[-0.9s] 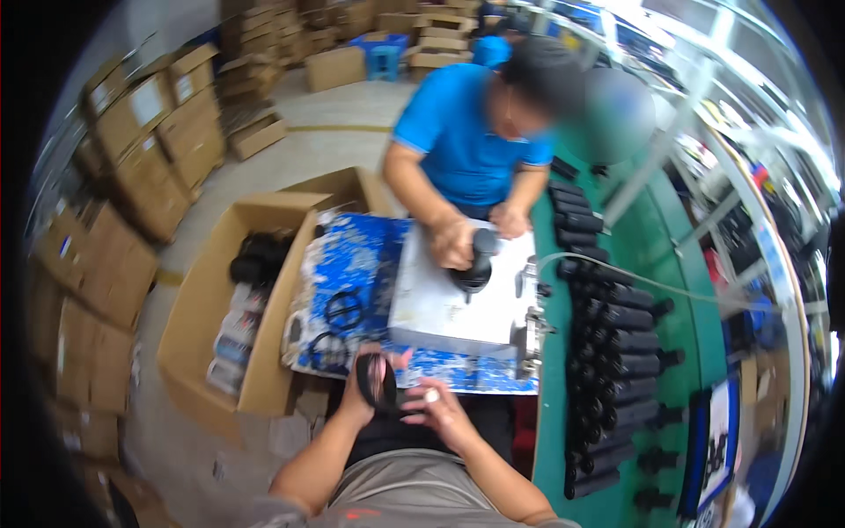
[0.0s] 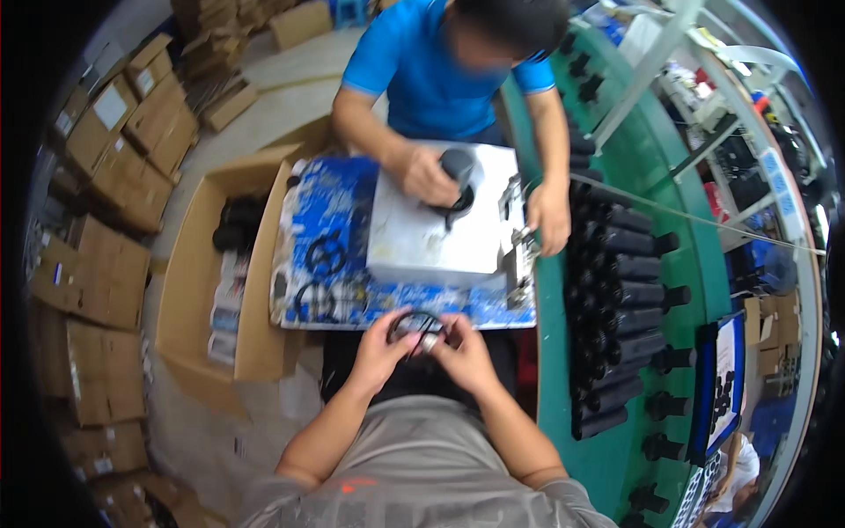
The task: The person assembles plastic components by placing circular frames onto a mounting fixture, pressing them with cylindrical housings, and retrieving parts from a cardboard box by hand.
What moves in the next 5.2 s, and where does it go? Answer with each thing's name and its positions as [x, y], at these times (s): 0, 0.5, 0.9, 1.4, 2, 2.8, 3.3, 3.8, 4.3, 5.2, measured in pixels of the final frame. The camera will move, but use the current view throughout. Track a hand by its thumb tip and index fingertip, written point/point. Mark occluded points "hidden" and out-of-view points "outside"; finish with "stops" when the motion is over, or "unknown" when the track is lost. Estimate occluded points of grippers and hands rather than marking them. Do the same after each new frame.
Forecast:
black circular plastic frame with cross spokes: [416, 333] [426, 300] [448, 207] stops
black circular plastic frame with cross spokes: [325, 256] [325, 256] [325, 256] [325, 256] [325, 256] [325, 256] [316, 262] [329, 260] [403, 347] [411, 348]
left hand: [416, 337]/[413, 314] [417, 309]/[408, 277] [436, 208]/[433, 186] [444, 221]/[439, 182] [447, 229]/[442, 186] [441, 232]/[441, 222] [310, 261]/[305, 260] [317, 248]/[323, 248] [331, 314]/[351, 311] [413, 358]/[407, 333]
right hand: [427, 340]/[433, 323] [430, 313]/[454, 282] [452, 213]/[468, 187] [456, 211]/[467, 186] [543, 283]/[538, 267] [460, 195]/[462, 188] [464, 266]/[461, 252] [440, 364]/[437, 350] [417, 339]/[417, 332] [421, 356]/[429, 333]

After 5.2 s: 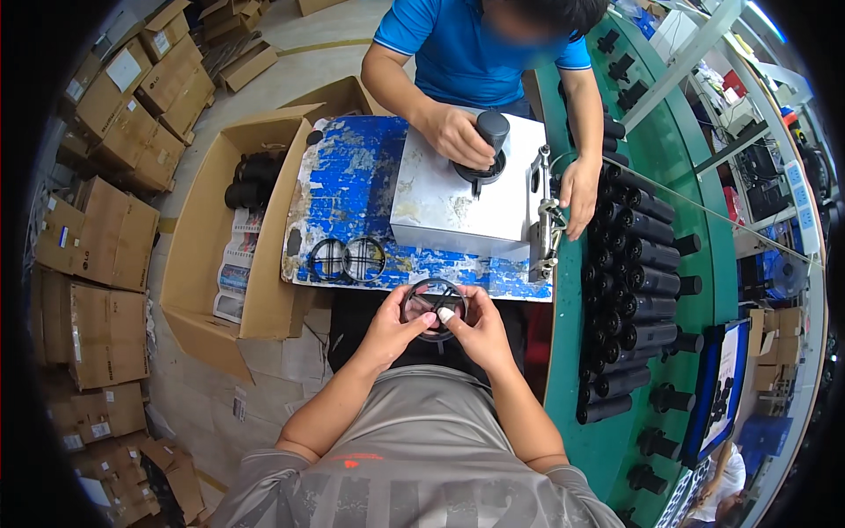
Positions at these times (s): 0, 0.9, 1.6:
black circular plastic frame with cross spokes: [433, 309] [474, 181] [478, 166]
left hand: [434, 319]/[429, 293] [467, 198]/[462, 171] [468, 172]/[465, 144]
right hand: [442, 318]/[452, 295] [474, 200]/[501, 172] [489, 174]/[502, 153]

